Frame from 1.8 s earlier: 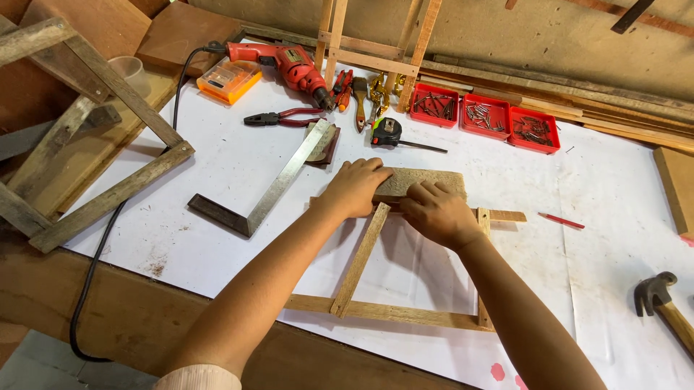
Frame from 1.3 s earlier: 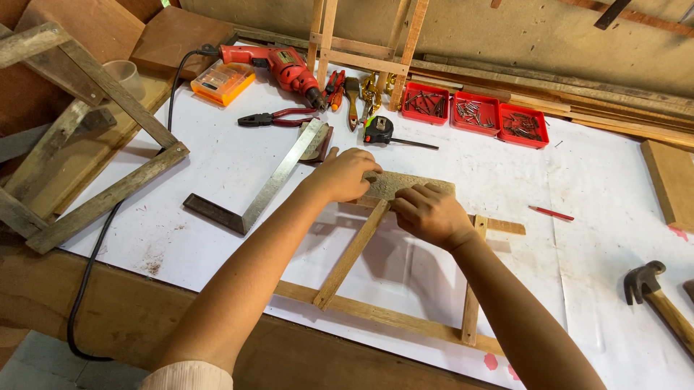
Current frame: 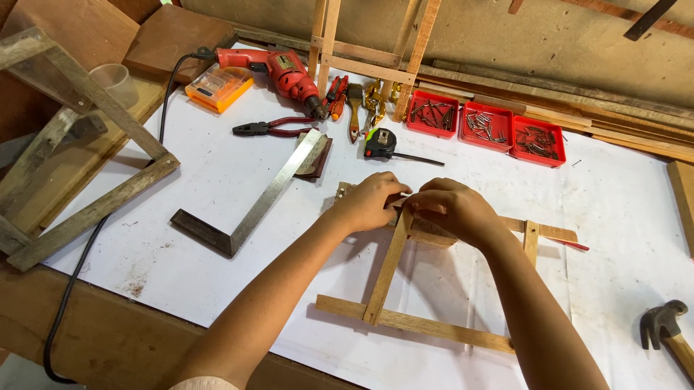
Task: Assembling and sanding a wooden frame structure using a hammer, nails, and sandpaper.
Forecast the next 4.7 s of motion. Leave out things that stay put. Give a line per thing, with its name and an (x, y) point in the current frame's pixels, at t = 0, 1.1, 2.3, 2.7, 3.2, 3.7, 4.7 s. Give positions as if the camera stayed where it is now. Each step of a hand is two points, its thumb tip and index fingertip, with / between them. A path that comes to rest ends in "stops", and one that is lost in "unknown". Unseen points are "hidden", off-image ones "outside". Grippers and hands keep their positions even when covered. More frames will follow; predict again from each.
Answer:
left hand: (397, 208)/(410, 191) (386, 207)/(395, 200) (384, 205)/(396, 193) (379, 205)/(399, 192) (398, 206)/(415, 195) (411, 224)/(425, 204) (414, 216)/(417, 196)
right hand: (417, 213)/(409, 203) (406, 212)/(404, 196) (406, 211)/(405, 195) (408, 210)/(405, 195) (425, 215)/(422, 200) (427, 216)/(430, 201) (420, 214)/(421, 199)

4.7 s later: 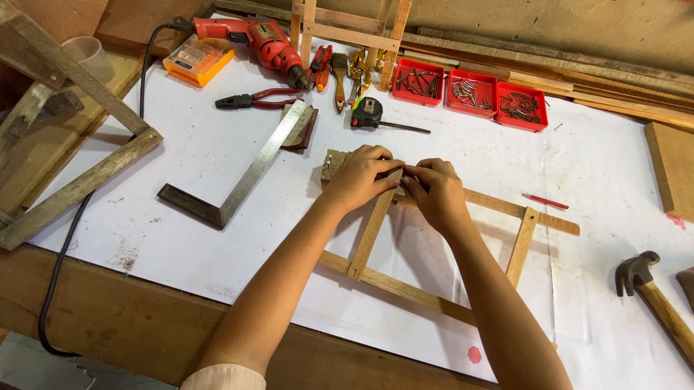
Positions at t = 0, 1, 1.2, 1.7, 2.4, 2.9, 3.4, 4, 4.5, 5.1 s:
small ladder-shaped wooden frame: (442, 247) (449, 236) (452, 237) (448, 237) (428, 234) (423, 235) (418, 241) stops
left hand: (400, 183)/(403, 164) (400, 180)/(397, 162) (401, 181)/(399, 164) (480, 188)/(492, 172) (514, 203)/(531, 189) (515, 199)/(517, 191) (514, 162)/(519, 155) (490, 101)/(492, 99) (481, 110)/(483, 105) (478, 111)/(480, 111)
right hand: (406, 181)/(406, 167) (407, 177)/(405, 165) (407, 180)/(408, 165) (534, 185)/(530, 170) (532, 200)/(530, 189) (538, 201)/(535, 187) (552, 161)/(550, 151) (514, 107)/(511, 98) (499, 115)/(497, 113) (509, 117)/(502, 113)

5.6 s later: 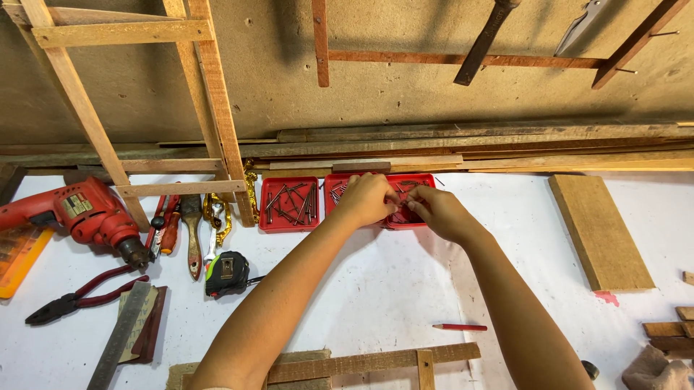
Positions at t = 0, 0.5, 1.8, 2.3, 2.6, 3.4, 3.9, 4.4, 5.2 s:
small ladder-shaped wooden frame: (352, 373) (352, 373) (352, 373) (390, 364) (395, 363) (399, 365) (397, 367) stops
small metal nail: (401, 202) (403, 200) (324, 316) (268, 373) (270, 368) hidden hidden hidden hidden
left hand: (397, 211)/(396, 206) (399, 199)/(395, 199) (328, 326)/(321, 320) (256, 389)/(270, 360) outside/(274, 360) (266, 388)/(270, 360) (263, 388)/(267, 360) outside/(238, 350) outside/(249, 369)
right hand: (409, 205)/(411, 204) (410, 209)/(404, 202) (334, 318)/(332, 310) (273, 380)/(277, 366) (279, 365)/(281, 358) (292, 345)/(290, 338) (276, 389)/(272, 360) (271, 389)/(271, 362) (276, 386)/(269, 363)

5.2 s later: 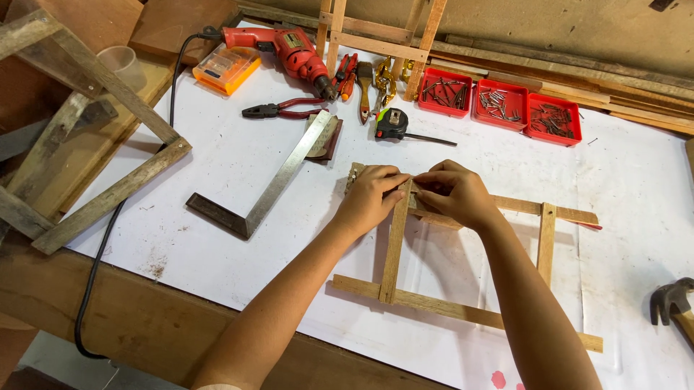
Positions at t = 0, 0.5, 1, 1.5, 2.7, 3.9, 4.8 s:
left hand: (404, 194)/(407, 175) (405, 194)/(408, 175) (404, 193)/(406, 168) (406, 192)/(405, 175) (391, 187)/(405, 176) stops
right hand: (422, 194)/(418, 180) (417, 192)/(416, 180) (420, 179)/(414, 172) (413, 177)/(410, 171) (411, 186)/(412, 177) (408, 193)/(414, 184) (405, 190)/(408, 173)

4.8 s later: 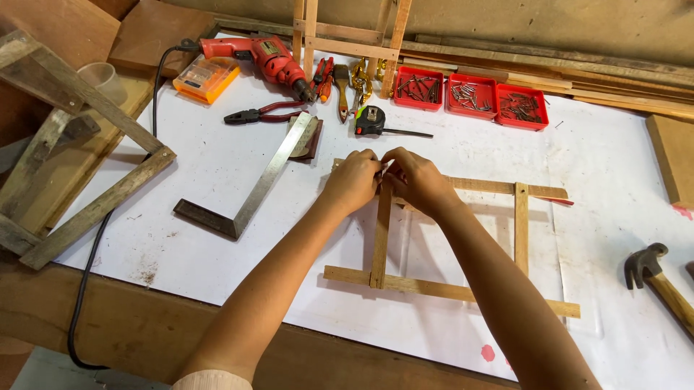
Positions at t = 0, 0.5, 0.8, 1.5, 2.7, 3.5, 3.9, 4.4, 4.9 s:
claw hammer with wooden handle: (668, 295) (668, 295) (668, 295) outside outside (563, 214) (489, 195) (459, 171) (448, 174)
left hand: (376, 177)/(379, 174) (439, 180)/(442, 177) (557, 216)/(570, 214) outside (684, 276)/outside (507, 216)/(531, 193) (445, 187)/(451, 169) (381, 171)/(382, 162) (384, 173)/(374, 166)
right hand: (386, 178)/(387, 161) (444, 186)/(449, 172) (565, 223)/(574, 208) outside outside (550, 221)/(549, 196) (453, 192)/(459, 174) (431, 169)/(435, 155) (419, 173)/(426, 160)

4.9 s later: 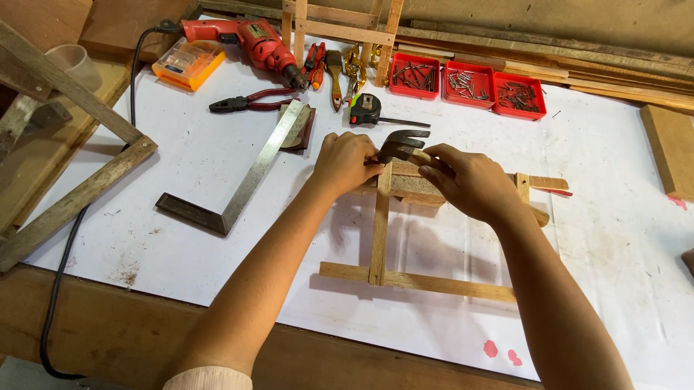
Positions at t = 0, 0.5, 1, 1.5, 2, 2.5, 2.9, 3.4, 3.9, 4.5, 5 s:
claw hammer with wooden handle: (451, 171) (453, 175) (451, 179) (452, 179) (456, 178) (455, 168) (452, 180) (453, 182) (453, 181) (423, 183) (421, 182)
right hand: (421, 170)/(427, 156) (423, 172)/(428, 158) (422, 179)/(433, 170) (428, 181)/(438, 169) (436, 179)/(444, 159) (439, 171)/(446, 153) (425, 179)/(438, 174) (424, 182)/(435, 174) (423, 179)/(437, 175) (400, 157)/(403, 160) (399, 156)/(402, 159)

